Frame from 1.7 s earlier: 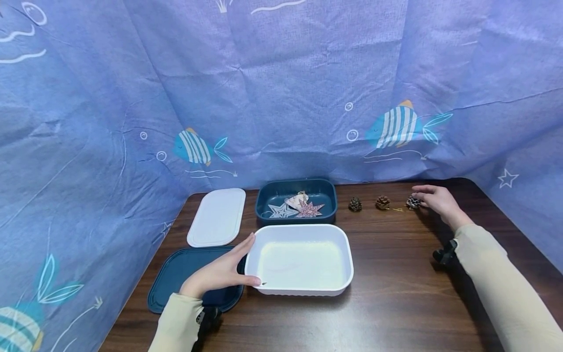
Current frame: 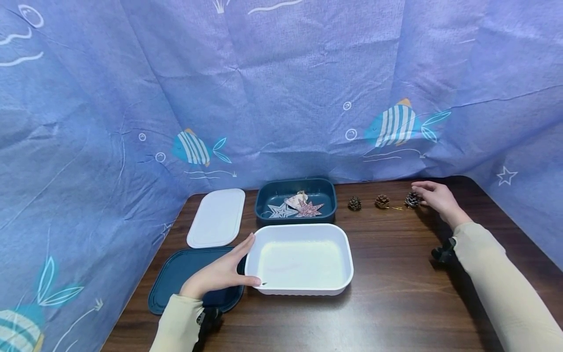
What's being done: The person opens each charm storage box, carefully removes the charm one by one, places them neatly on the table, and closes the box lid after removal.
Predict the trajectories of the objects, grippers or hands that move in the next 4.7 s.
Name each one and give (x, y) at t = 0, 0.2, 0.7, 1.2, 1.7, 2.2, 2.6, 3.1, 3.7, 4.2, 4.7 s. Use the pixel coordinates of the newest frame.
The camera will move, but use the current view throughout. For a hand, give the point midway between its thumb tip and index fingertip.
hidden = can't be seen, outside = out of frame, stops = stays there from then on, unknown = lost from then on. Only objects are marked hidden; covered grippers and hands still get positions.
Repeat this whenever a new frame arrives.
right hand: (417, 185) (419, 185) (426, 177) (432, 166) (421, 144) (402, 135) (383, 127) (344, 126) (309, 145) (304, 165) (301, 186)

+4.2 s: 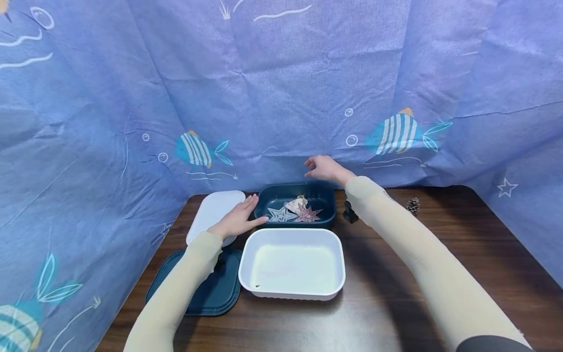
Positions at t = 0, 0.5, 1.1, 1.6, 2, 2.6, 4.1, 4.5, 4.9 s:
pink glitter star charm: (308, 214) (308, 214) (306, 216) (306, 213) (307, 212) (308, 212) (306, 196) (308, 183) (317, 177)
right hand: (305, 170) (302, 190) (300, 211) (308, 218) (311, 216) (315, 219) (310, 200) (311, 186) (320, 178)

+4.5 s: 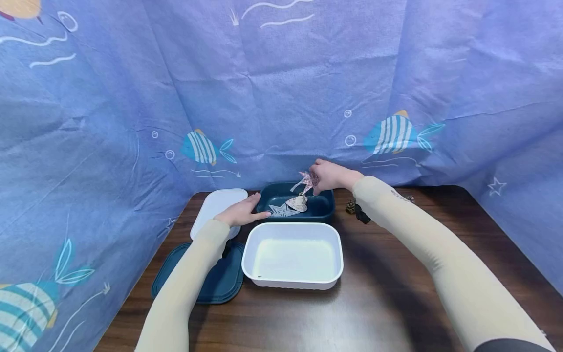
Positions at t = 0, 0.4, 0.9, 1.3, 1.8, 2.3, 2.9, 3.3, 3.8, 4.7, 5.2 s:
pink glitter star charm: (309, 180) (318, 174) (338, 169) (352, 172) (358, 190) (361, 211) (361, 226) (359, 232) stops
right hand: (311, 183) (321, 175) (340, 170) (355, 174) (361, 190) (364, 213) (363, 228) (361, 238) (361, 239) (358, 238) (356, 236)

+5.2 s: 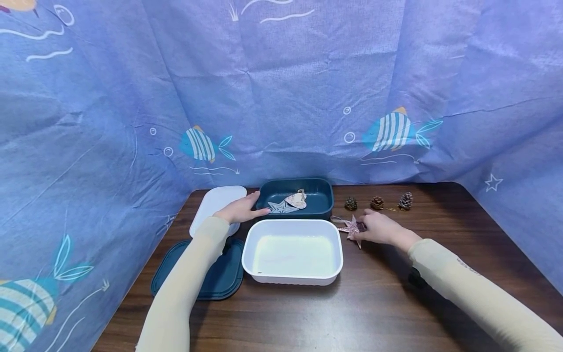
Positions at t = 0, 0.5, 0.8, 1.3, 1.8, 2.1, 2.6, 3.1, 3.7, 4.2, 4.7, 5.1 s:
right hand: (355, 233) (353, 210) (345, 194) (331, 178) (312, 174) (303, 176) (290, 191) (288, 202) (292, 206) (298, 213) (296, 203) (298, 192)

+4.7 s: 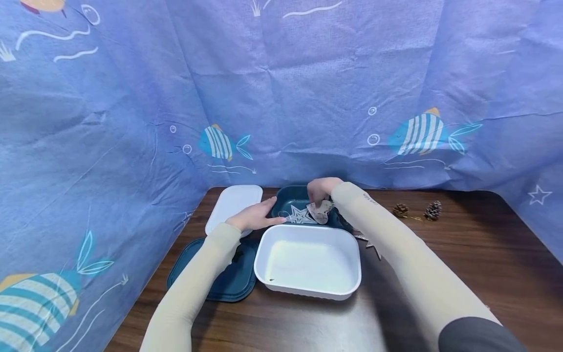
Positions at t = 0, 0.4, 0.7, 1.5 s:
cream heart charm: (319, 211) (320, 202) (322, 193) (364, 171)
right hand: (313, 207) (316, 195) (320, 184) (362, 162)

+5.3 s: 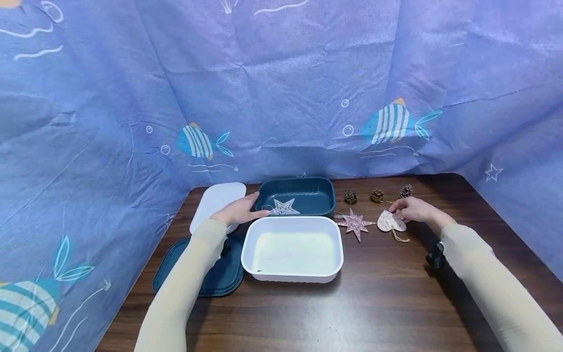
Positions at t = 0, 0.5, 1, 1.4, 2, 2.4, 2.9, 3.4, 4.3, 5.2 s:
right hand: (395, 215) (381, 187) (342, 163) (317, 155) (294, 158) (288, 163) (282, 178) (279, 197) (285, 209) (287, 210)

